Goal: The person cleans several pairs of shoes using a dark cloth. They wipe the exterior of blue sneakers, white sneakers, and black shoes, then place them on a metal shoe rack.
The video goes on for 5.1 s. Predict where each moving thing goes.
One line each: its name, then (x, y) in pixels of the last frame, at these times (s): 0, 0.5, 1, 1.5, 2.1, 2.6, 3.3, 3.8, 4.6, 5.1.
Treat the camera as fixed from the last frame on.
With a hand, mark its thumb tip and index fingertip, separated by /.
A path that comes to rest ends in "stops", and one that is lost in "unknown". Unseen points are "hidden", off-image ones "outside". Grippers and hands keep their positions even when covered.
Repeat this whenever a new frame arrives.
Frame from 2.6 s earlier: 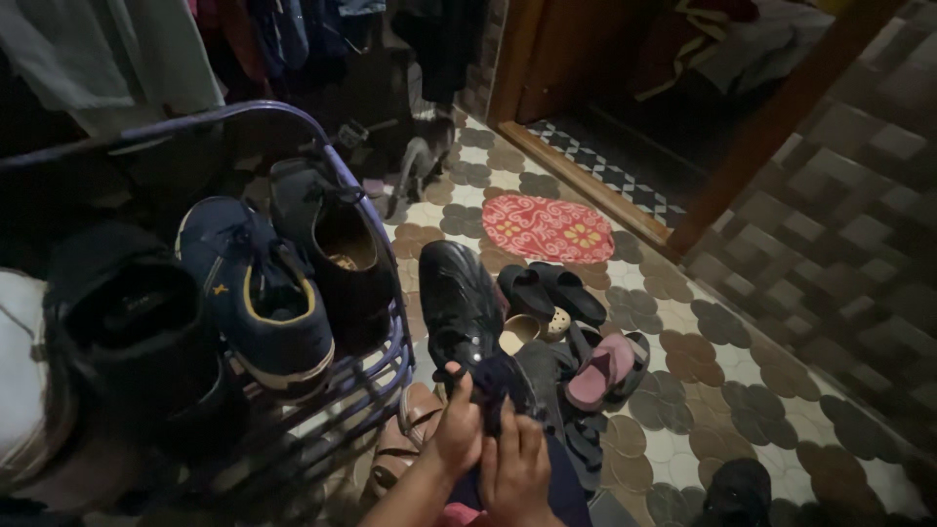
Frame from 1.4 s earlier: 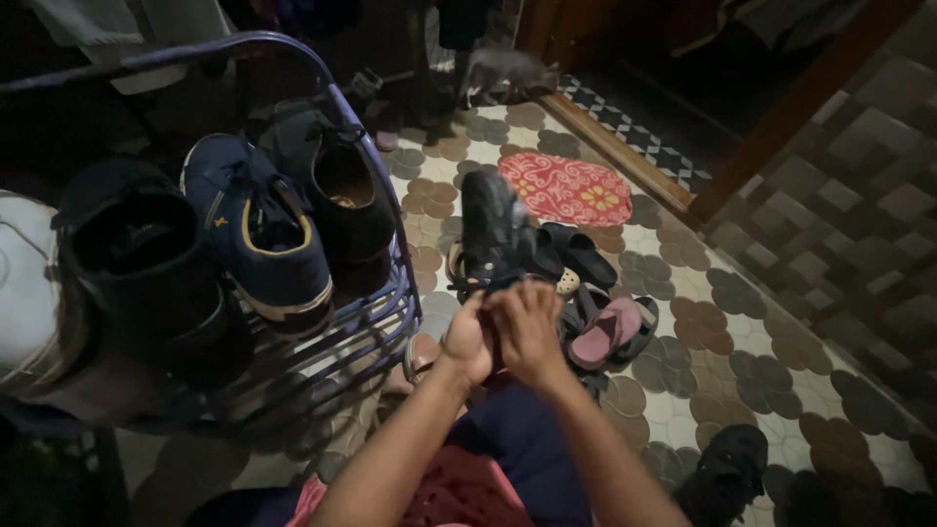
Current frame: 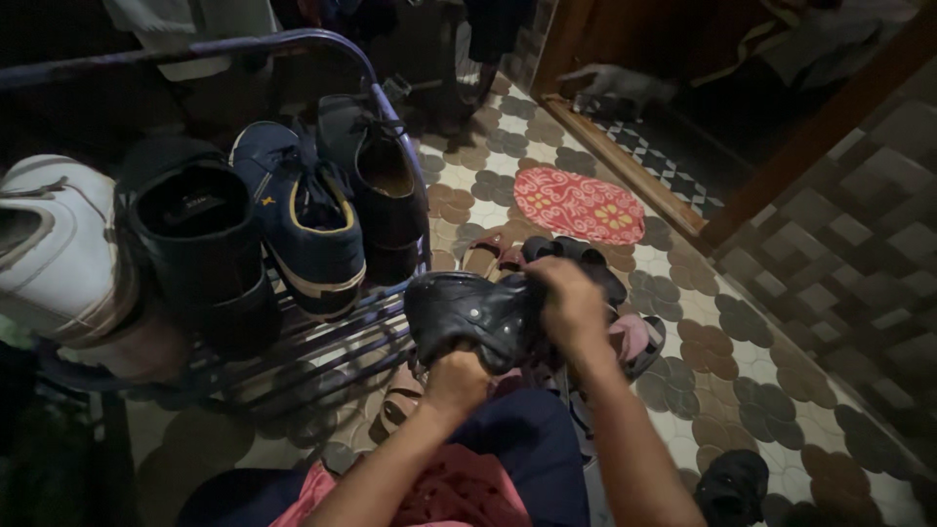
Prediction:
black leather lace-up shoe: (476, 318) (482, 359) (479, 315) (499, 303) (526, 302) (504, 326) (516, 353) (530, 334) (521, 335) (515, 354)
dark navy cloth: (536, 297) (495, 321) (483, 380) (511, 382) (450, 358) (471, 384) (455, 355) (439, 325) (511, 321) (536, 329)
left hand: (487, 366)/(489, 355) (482, 353)/(487, 340) (463, 359)/(480, 343) (499, 360)/(515, 340) (425, 342)/(442, 323) (480, 367)/(498, 350) (487, 411)/(498, 368) (461, 349)/(425, 302) (506, 328)/(523, 285) (514, 364)/(546, 345)
right hand: (553, 288)/(528, 266) (513, 309)/(521, 298) (510, 380)/(515, 368) (499, 398)/(542, 349) (549, 368)/(558, 347) (559, 388)/(552, 370) (569, 370)/(545, 363) (544, 365)/(551, 347) (540, 364)/(532, 360) (541, 383)/(533, 376)

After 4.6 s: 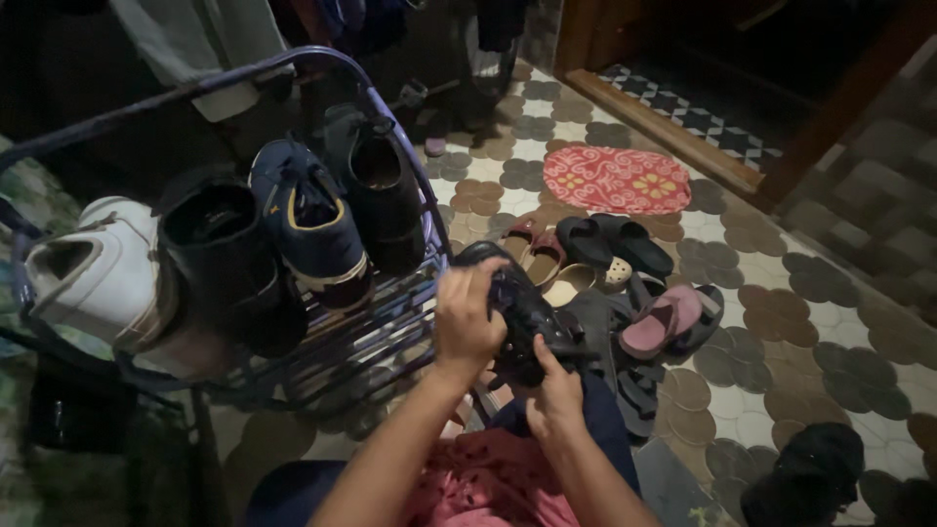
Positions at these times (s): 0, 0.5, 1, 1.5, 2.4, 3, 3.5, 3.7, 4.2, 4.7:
black leather lace-up shoe: (520, 315) (517, 334) (507, 328) (552, 298) (611, 293) (532, 380) (498, 411) (523, 391) (493, 417) (474, 418)
dark navy cloth: (495, 297) (522, 304) (436, 304) (509, 385) (456, 399) (505, 382) (534, 311) (524, 339) (532, 355) (449, 364)
left hand: (492, 304)/(503, 262) (505, 339)/(532, 317) (440, 319)/(417, 278) (513, 435)/(529, 405) (447, 394)/(447, 375) (494, 403)/(511, 346) (540, 304)/(558, 267) (525, 370)/(545, 327) (544, 354)/(579, 311) (428, 344)/(437, 358)
right hand: (540, 340)/(535, 338) (543, 359)/(538, 354) (558, 365)/(540, 352) (596, 346)/(576, 340) (614, 340)/(589, 323) (551, 373)/(549, 368) (488, 427)/(503, 437) (507, 415)/(514, 415) (492, 437)/(493, 421) (482, 399)/(492, 390)

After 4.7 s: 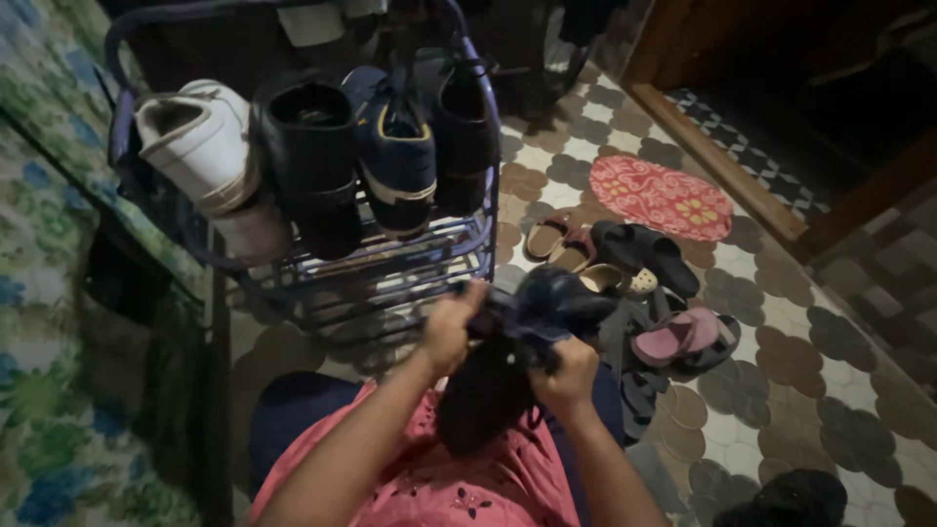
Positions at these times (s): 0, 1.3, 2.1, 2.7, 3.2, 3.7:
black leather lace-up shoe: (512, 363) (442, 243) (451, 235) (425, 240) (422, 235) (425, 228)
dark navy cloth: (495, 312) (441, 308) (467, 280) (458, 265) stops
left hand: (480, 288)/(483, 305) (443, 271)/(435, 274) (471, 243)/(442, 261) (462, 226)/(429, 217) (462, 221)/(428, 215) (465, 209)/(433, 197)
right hand: (524, 348)/(534, 342) (466, 261)/(469, 245) (474, 269)/(488, 225) (494, 309)/(494, 291) (496, 318)/(493, 302) (521, 322)/(520, 309)

